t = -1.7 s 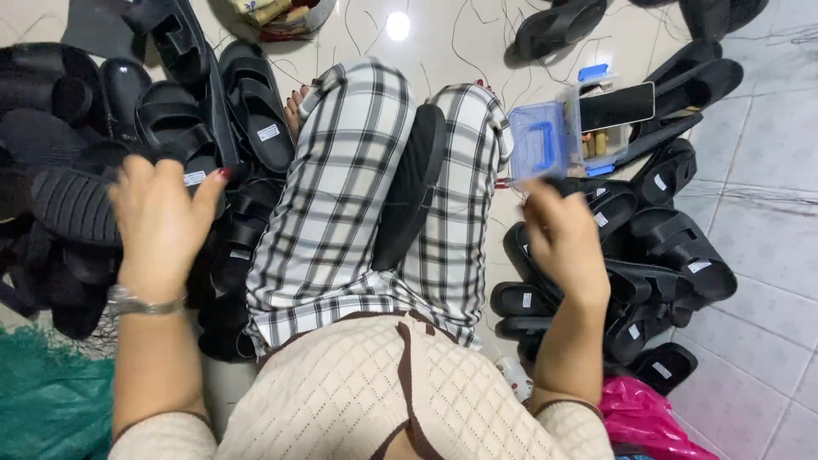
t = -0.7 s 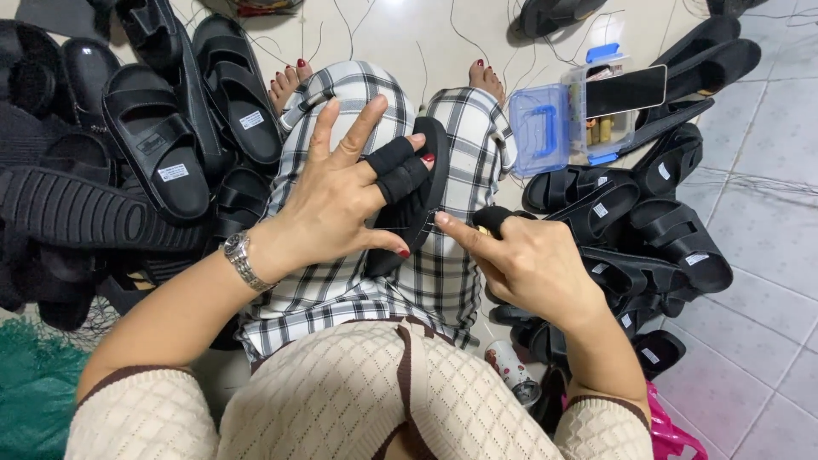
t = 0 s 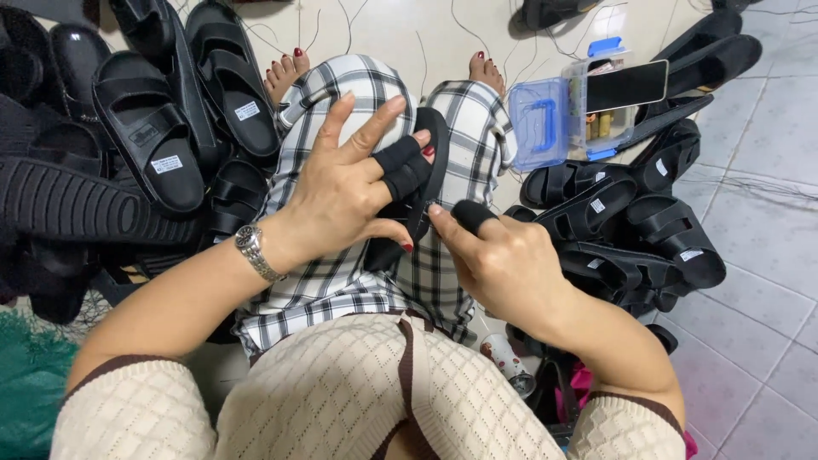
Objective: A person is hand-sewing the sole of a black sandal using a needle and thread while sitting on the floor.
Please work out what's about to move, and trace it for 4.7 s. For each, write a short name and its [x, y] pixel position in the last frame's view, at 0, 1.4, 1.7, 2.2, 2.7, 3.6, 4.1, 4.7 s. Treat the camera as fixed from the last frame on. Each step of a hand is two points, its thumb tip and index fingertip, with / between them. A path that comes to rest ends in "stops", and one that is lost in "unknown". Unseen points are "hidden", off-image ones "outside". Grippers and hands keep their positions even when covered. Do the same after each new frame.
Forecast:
black sandal with stitched sole: [412, 192] [425, 201] stops
wooden-handled sewing awl: hidden [493, 267] [497, 271] [504, 252] [512, 231] [482, 235] hidden hidden
left hand: [413, 239]/[429, 160] [417, 255]/[405, 190] [409, 233]/[405, 210] [322, 208]/[303, 202] [415, 244]/[364, 246] [406, 257]/[427, 151] [415, 250]/[437, 169] [400, 234]/[386, 220]
right hand: [463, 239]/[440, 206] [457, 265]/[453, 261] [484, 267]/[470, 246] [537, 240]/[540, 204] [478, 222]/[466, 233] [486, 246]/[451, 218] [486, 262]/[452, 215] [461, 233]/[461, 215]

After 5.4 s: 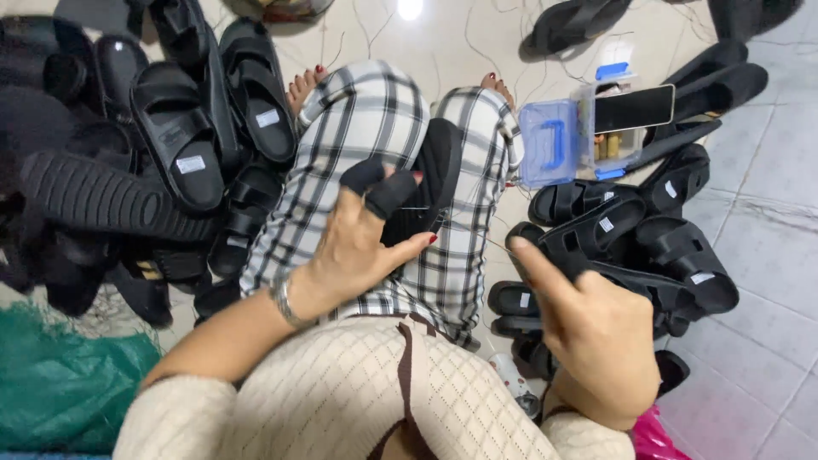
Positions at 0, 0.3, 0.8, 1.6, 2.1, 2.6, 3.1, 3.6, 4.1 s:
wooden-handled sewing awl: hidden [509, 257] [476, 243] [499, 220] [514, 205] [503, 212] [491, 220] hidden hidden
left hand: [432, 231]/[416, 180] [406, 250]/[400, 181] [402, 217]/[404, 193] [323, 194]/[287, 152] [418, 234]/[375, 218] [259, 195]/[262, 188] [410, 247]/[440, 143] [421, 238]/[425, 163] [415, 235]/[432, 144]
right hand: [534, 286]/[504, 240] [463, 252]/[482, 223] [479, 235]/[456, 205] [521, 217]/[521, 181] [488, 196]/[477, 204] [527, 199]/[526, 167] [498, 236]/[458, 205] [498, 244]/[466, 198] [468, 223]/[448, 196]

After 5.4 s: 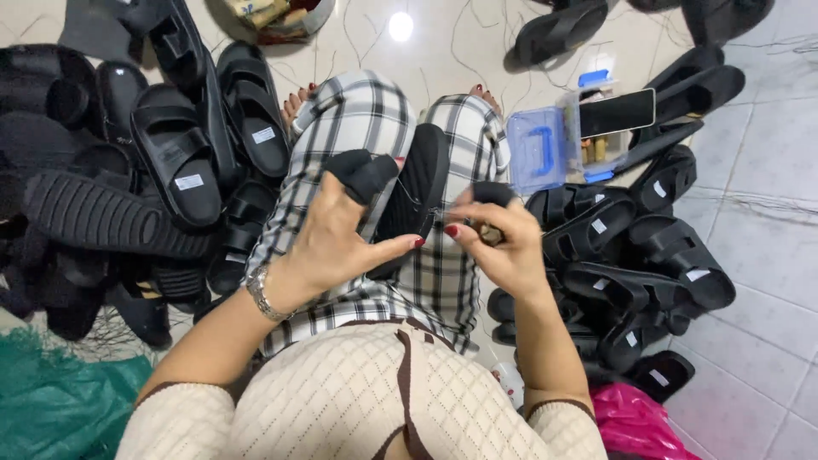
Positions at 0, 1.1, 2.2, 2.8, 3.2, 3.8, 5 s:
wooden-handled sewing awl: [487, 231] [502, 227] [469, 225] hidden hidden [448, 215] [507, 277]
left hand: [422, 237]/[399, 160] [398, 272]/[403, 253] [359, 204]/[314, 197] [406, 237]/[419, 159] [397, 246]/[389, 236] [395, 228]/[404, 211] [412, 242]/[398, 180]
right hand: [453, 227]/[457, 215] [466, 218]/[462, 228] [471, 236]/[444, 209] [466, 238]/[439, 204] [451, 221]/[449, 195] [456, 220]/[440, 201] [484, 269]/[470, 268]

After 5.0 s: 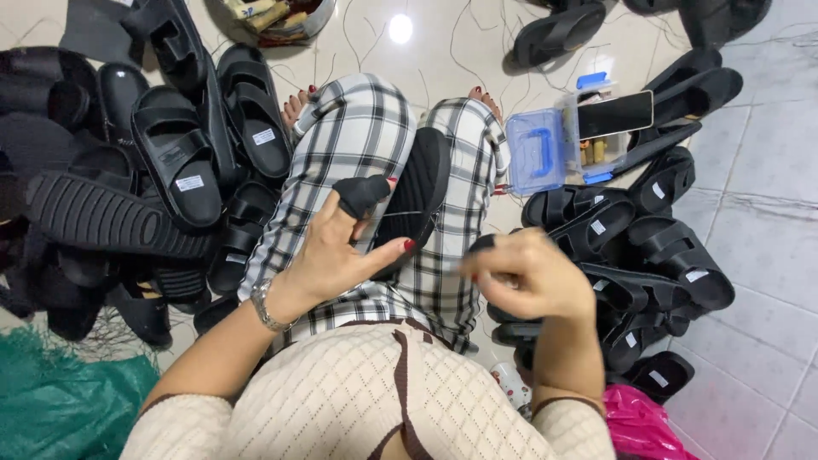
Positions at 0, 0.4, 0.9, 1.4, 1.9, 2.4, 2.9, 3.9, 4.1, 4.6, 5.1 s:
wooden-handled sewing awl: [504, 276] [486, 220] [463, 248] [489, 245] [456, 217] [467, 235] [472, 244] stops
red thread snips: [501, 189] [501, 189] [501, 189] [501, 189] [501, 189] [501, 189] [500, 172] [450, 202] [446, 205] stops
left hand: [409, 243]/[392, 182] [375, 216]/[372, 206] [389, 242]/[366, 232] [404, 247]/[361, 257] [333, 272]/[324, 285] [272, 144]/[263, 122] [306, 139]/[299, 122] [486, 272]/[457, 276] [484, 279]/[458, 280] [484, 282]/[459, 284] [489, 299]/[466, 299]
right hand: [480, 268]/[466, 267] [488, 198]/[480, 186] [439, 235]/[444, 208] [470, 231]/[452, 248] [433, 214]/[429, 221] [462, 237]/[462, 230] [465, 181]/[473, 179] [450, 216]/[451, 191] [446, 214]/[446, 196] [455, 209]/[444, 192] [454, 203]/[443, 190]

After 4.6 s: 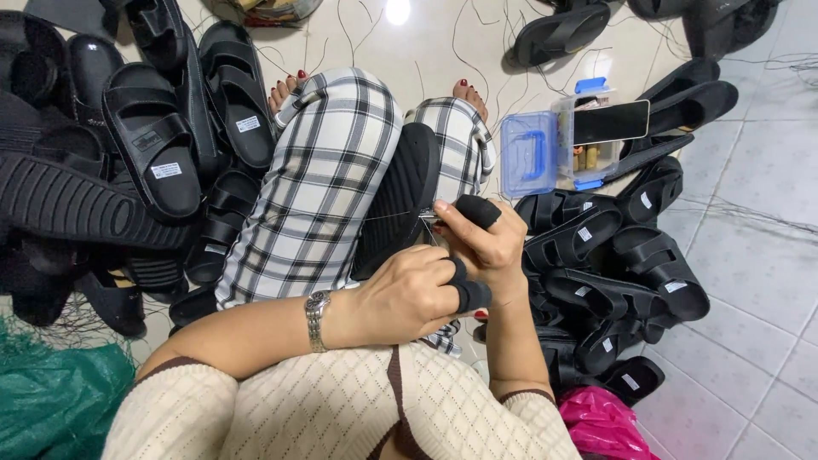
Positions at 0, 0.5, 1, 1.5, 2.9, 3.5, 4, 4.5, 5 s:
black sandal with stitched sole: [399, 198] [399, 198] [398, 203] [400, 215] [361, 186] [298, 251] [363, 233] [339, 199] [377, 174]
red thread snips: [432, 220] [426, 220] [408, 229] hidden [497, 171] [499, 177] stops
left hand: [468, 306]/[441, 305] [472, 326]/[448, 323] [380, 237]/[363, 238] [379, 220]/[386, 197] [379, 269]/[333, 255] [264, 233]/[250, 229] [359, 280]/[346, 251] [342, 208]/[294, 176] [354, 247]/[348, 219]
right hand: [442, 223]/[432, 204] [443, 215]/[431, 201] [432, 224]/[431, 205] [450, 211]/[447, 218] [491, 173]/[496, 175] [443, 251]/[451, 241] [437, 237]/[439, 243] [424, 246]/[431, 254] [457, 258]/[464, 247]

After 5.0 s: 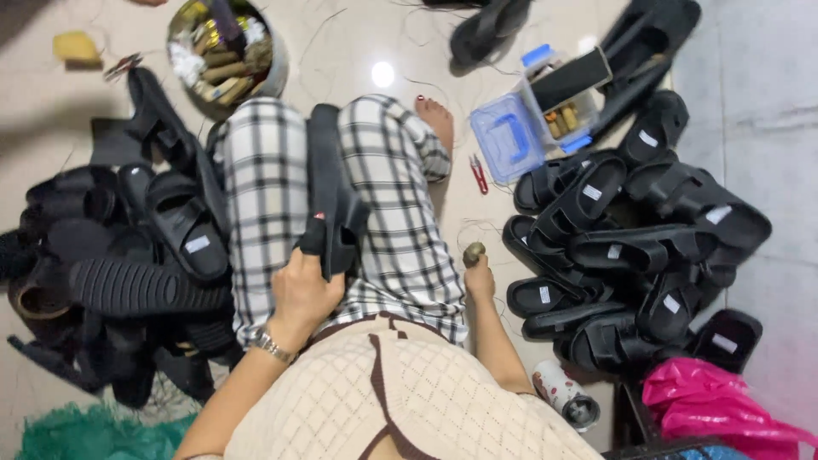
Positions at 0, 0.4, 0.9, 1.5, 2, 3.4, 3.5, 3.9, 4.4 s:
black sandal with stitched sole: [334, 192] [308, 186] [326, 157] [324, 158] [333, 159] [327, 158] [333, 162] [339, 165] [339, 165]
wooden-handled sewing awl: hidden hidden [359, 217] [381, 237] [391, 233] [367, 233] [364, 237] [367, 248] [395, 245]
left hand: [335, 264]/[322, 239] [318, 256]/[305, 245] [353, 236]/[341, 229] [365, 258]/[339, 221] [364, 280]/[332, 200] [372, 259]/[340, 222] [373, 259]/[340, 224] [336, 297]/[347, 282] [295, 347]/[309, 335]
right hand: [472, 269]/[479, 258] [500, 219]/[515, 204] [355, 216]/[361, 177] [403, 257]/[378, 230] [406, 251]/[376, 237] [392, 240]/[363, 233] [385, 241]/[361, 233] [378, 264]/[358, 238] [367, 294]/[345, 284]

